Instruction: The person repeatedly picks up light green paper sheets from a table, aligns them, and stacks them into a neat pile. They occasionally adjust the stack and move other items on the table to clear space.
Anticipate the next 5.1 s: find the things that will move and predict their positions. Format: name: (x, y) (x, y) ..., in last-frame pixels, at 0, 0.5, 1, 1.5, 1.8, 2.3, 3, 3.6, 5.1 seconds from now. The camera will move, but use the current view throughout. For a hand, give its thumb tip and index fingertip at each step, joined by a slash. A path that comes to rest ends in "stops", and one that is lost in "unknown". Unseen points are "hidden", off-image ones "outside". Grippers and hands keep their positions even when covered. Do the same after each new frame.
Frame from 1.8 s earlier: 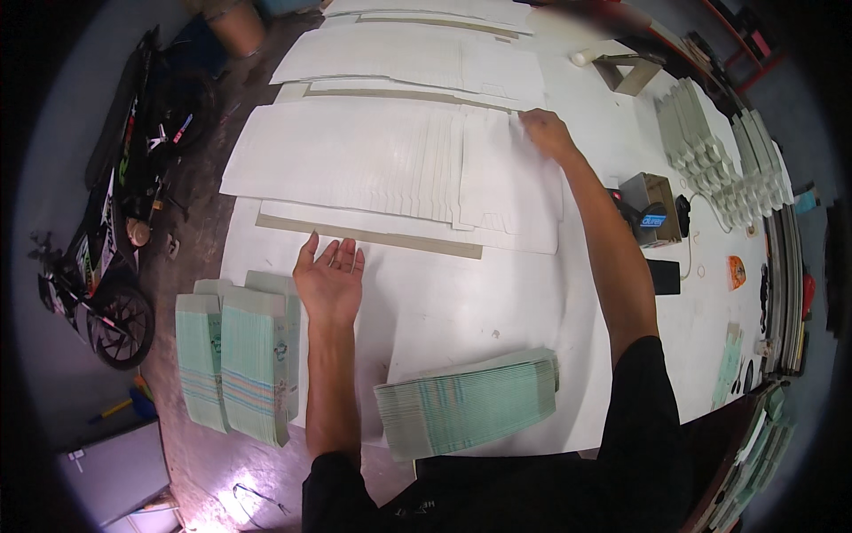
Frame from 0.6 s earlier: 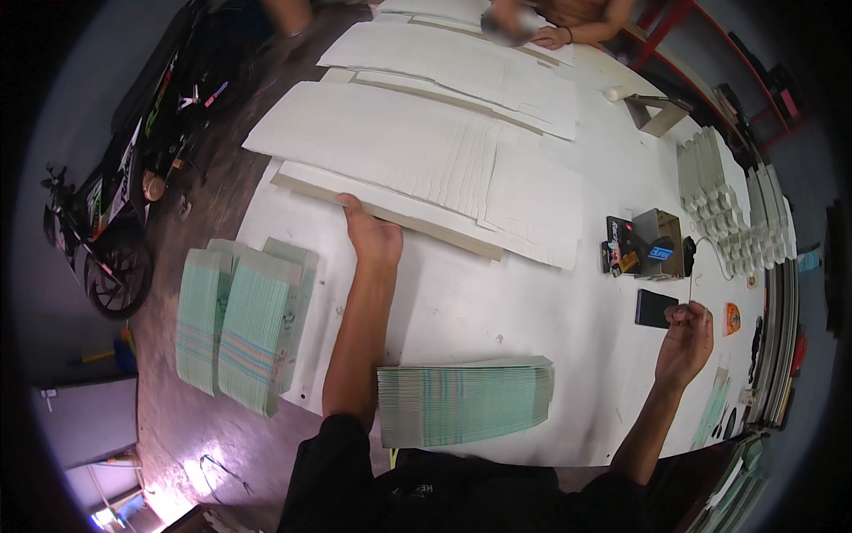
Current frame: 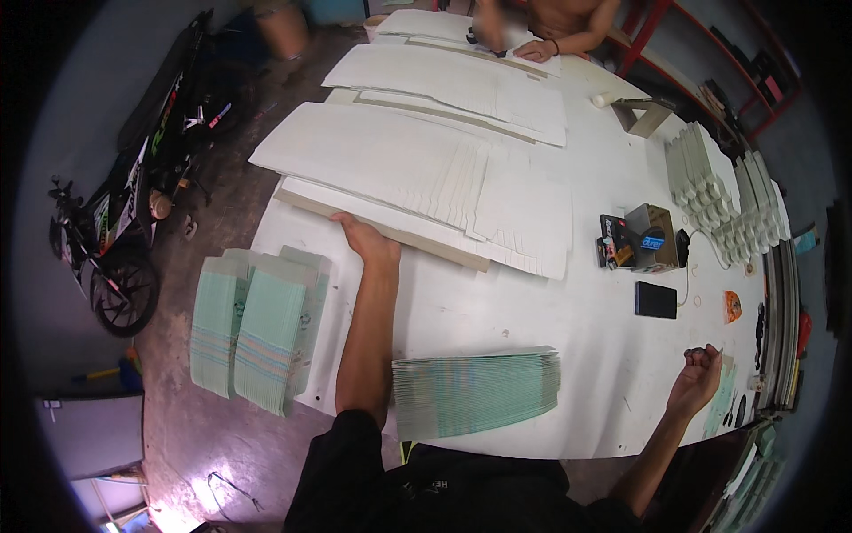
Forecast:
fanned stack of white carton blanks: (419, 183) (424, 151) (554, 168) (632, 387) (629, 447) (631, 460) (629, 427) (648, 416) (671, 386)
brown cardboard sheet: (389, 233) (376, 208) (428, 227) (554, 401) (588, 426) (617, 412) (626, 376) (670, 360) (620, 483)
cigarette: (719, 352) (721, 370) (711, 402) hidden hidden hidden hidden hidden hidden
left hand: (328, 213)/(348, 201) (300, 186)/(326, 168) (320, 142)/(371, 113) (610, 310)/(619, 294) (659, 369)/(663, 365) (677, 381)/(670, 390) (692, 371)/(667, 365) (701, 369)/(701, 341) (584, 458)/(617, 434)
right hand: (716, 358)/(707, 347) (718, 377)/(710, 365) (708, 406)/(702, 396) (677, 447)/(674, 431) (655, 482)/(656, 466) (638, 505)/(643, 487) (621, 494)/(626, 478) (630, 475)/(638, 461) outside

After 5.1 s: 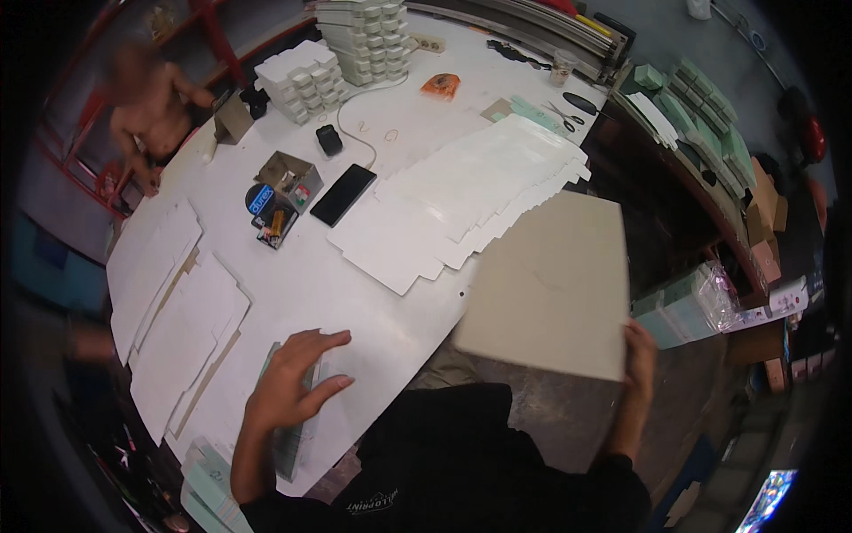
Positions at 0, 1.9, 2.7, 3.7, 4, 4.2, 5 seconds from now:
brown cardboard sheet: (552, 286) (238, 108) hidden hidden hidden hidden hidden
stack of green folded cartons: (290, 440) (290, 440) (276, 416) (277, 400) stops
cigarette: hidden hidden hidden (342, 404) (346, 400) (349, 398) (362, 386)
left hand: (351, 382)/(349, 338) (319, 418)/(242, 391) (322, 408)/(268, 409) (325, 397)/(267, 409) (326, 399)/(267, 411) (325, 402)/(267, 410) (317, 401)/(273, 400)
right hand: (624, 329)/(615, 321) (277, 105)/(271, 91) (229, 193)/(221, 187) (329, 393)/(332, 386) (330, 392)/(331, 388) (331, 383)/(330, 389) (354, 378)/(351, 378)

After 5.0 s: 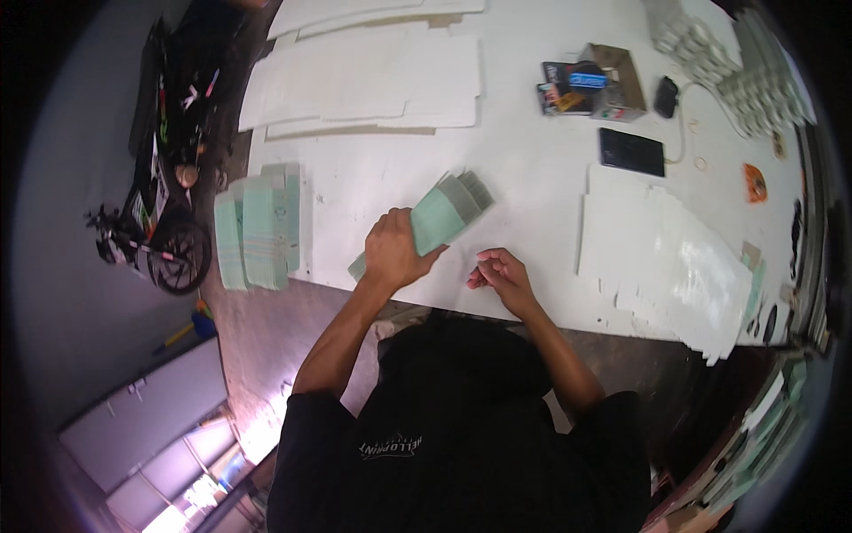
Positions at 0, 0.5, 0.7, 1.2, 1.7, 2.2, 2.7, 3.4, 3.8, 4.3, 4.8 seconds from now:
stack of green folded cartons: (423, 224) (496, 350) (476, 385) (491, 446) (422, 428) (353, 356) (365, 200) (340, 224) stops
stack of green folded cartons: (230, 237) (230, 237) (230, 237) (230, 237) (230, 237) (230, 237) (230, 237) (242, 226) (253, 223) (256, 223) (386, 374)
stack of green folded cartons: (272, 227) (272, 227) (272, 227) (272, 227) (272, 227) (272, 227) (272, 227) (282, 217) (291, 217) (326, 365) (474, 342)
left hand: (440, 249)/(406, 208) (477, 385)/(473, 296) (453, 375)/(465, 338) (454, 409)/(466, 396) (380, 429)/(400, 388) (328, 370)/(333, 333) (379, 235)/(352, 209) (259, 241)/(220, 235) (270, 231)/(231, 223) (268, 227)/(236, 217) (383, 384)/(379, 357)
right hand: (482, 264)/(478, 256) (509, 361)/(519, 340) (477, 398)/(508, 368) (477, 465)/(514, 433) (418, 454)/(446, 421) (356, 374)/(376, 353) (401, 401)/(434, 378) (265, 227)/(309, 198) (274, 224)/(307, 193) (322, 388)/(358, 366) (475, 350)/(497, 329)

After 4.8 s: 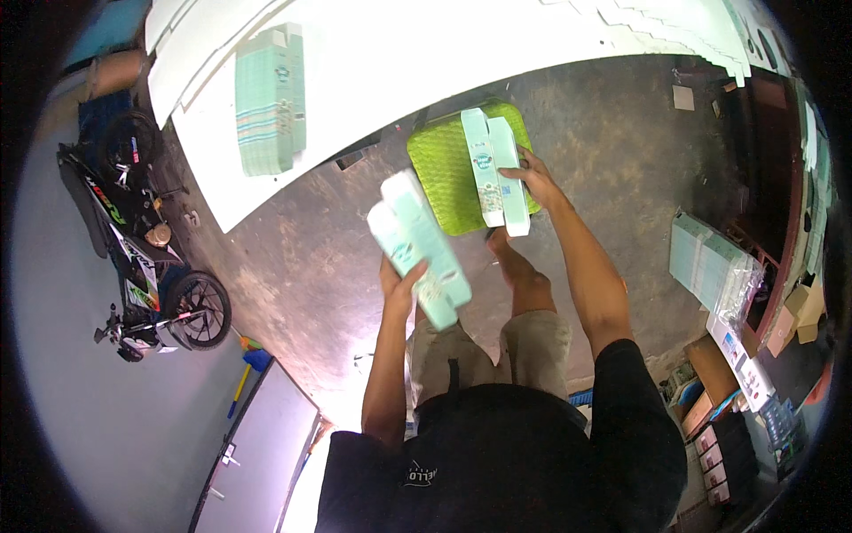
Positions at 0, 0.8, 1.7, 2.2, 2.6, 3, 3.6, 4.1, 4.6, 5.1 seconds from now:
stack of green folded cartons: (270, 101) (270, 101) (268, 87) (270, 125) (248, 145) (246, 138) stops
stack of green folded cartons: (419, 249) (458, 186) (455, 167) hidden hidden hidden hidden hidden hidden hidden
cigarette: hidden hidden hidden (475, 50) (468, 43) (464, 30) (467, 22) (466, 24) (469, 36) (470, 37)
left hand: (423, 263)/(403, 240) (459, 192)/(451, 185) (301, 120)/(250, 111) (292, 135)/(245, 145) (262, 147)/(224, 166) (259, 139)/(217, 159) (260, 123)/(210, 151) (261, 117)/(211, 147) (260, 135)/(213, 161) (267, 137)/(220, 157)
right hand: (501, 173)/(512, 147) (506, 179)/(514, 154) (502, 186)/(523, 172) (467, 53)/(475, 50) (466, 45)/(482, 47) (463, 31)/(483, 36) (462, 24)/(481, 25) (463, 25)/(477, 26) (467, 38)/(479, 36) (473, 40)/(483, 40)

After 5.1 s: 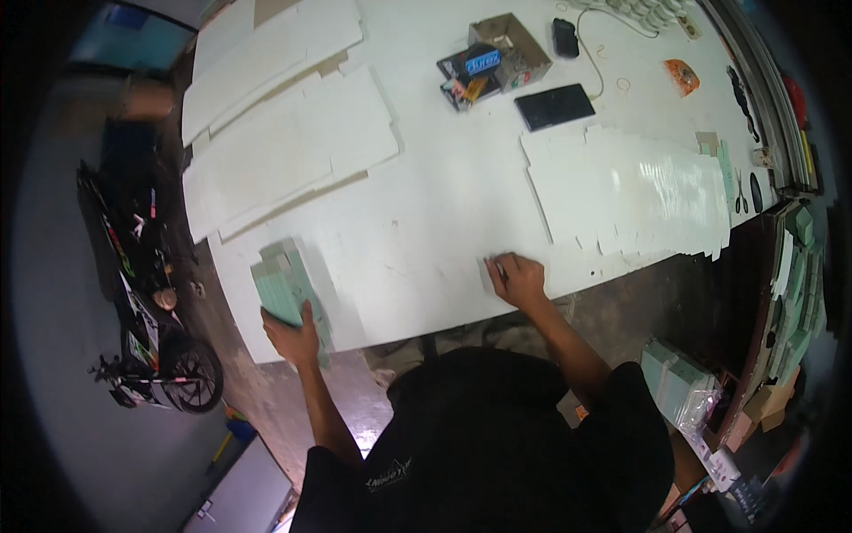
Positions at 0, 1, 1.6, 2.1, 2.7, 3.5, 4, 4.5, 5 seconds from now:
green and white carton blank: hidden hidden hidden hidden hidden hidden (542, 187) (520, 205) (463, 228)
left hand: (307, 304)/(261, 306) (367, 350)/(371, 350) (375, 378)/(375, 380) (385, 360)/(382, 360) (396, 335)/(390, 330) (379, 348)/(372, 340) (383, 356)/(374, 352) (460, 285)/(456, 269) (450, 276)/(464, 246)
right hand: (491, 261)/(498, 264) (566, 317)/(559, 320) (533, 323)/(532, 329) (543, 308)/(545, 311) (531, 516)/(605, 526) (558, 189)/(566, 189) (562, 109)/(582, 112) (531, 245)/(536, 219) (479, 259)/(483, 245)

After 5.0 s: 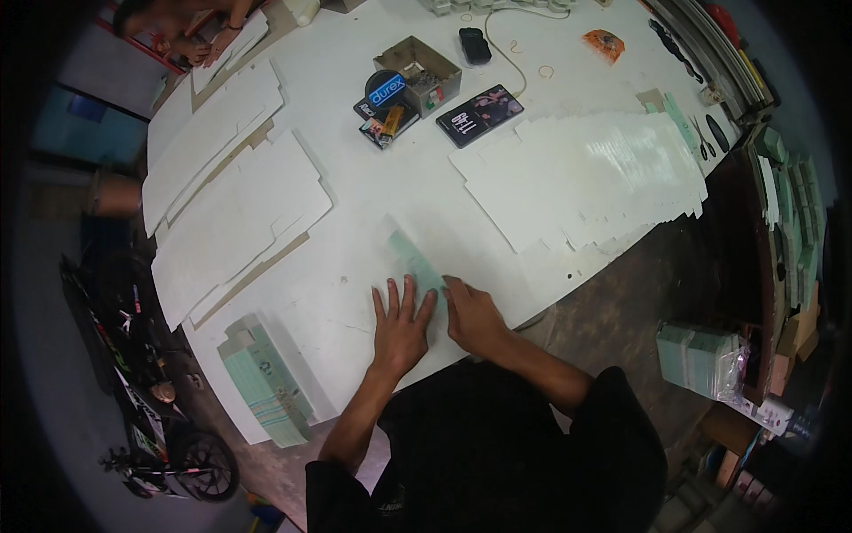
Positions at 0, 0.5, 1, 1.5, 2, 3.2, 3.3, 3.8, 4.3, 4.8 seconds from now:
black smartphone: (479, 115) (479, 115) (479, 115) (479, 115) (479, 115) (447, 152) (439, 155) (418, 179) (396, 76) (389, 75)
green and white carton blank: (423, 270) (422, 315) (422, 312) (414, 315) hidden hidden hidden hidden hidden hidden
green and white carton blank: hidden (490, 199) (473, 249) (434, 258) (422, 316) (421, 322) (421, 320) stops
white charging cable: (486, 24) (486, 24) (486, 24) (486, 24) (486, 24) (540, 55) (541, 56) (531, 59) (509, 51) (504, 51)
left hand: (420, 323)/(425, 288) (447, 352)/(451, 302) (449, 326)/(442, 285) (438, 323)/(422, 282) (425, 341)/(435, 297) (442, 344)/(439, 302) (442, 341)/(439, 299) (444, 337)/(441, 294) stops
right hand: (440, 298)/(441, 281) (512, 239)/(508, 205) (477, 278)/(477, 273) (444, 289)/(445, 261) (445, 311)/(438, 296) (455, 179)/(451, 122) (449, 185)/(444, 127) (431, 211)/(427, 146) (383, 113)/(420, 74) (377, 110)/(414, 79)

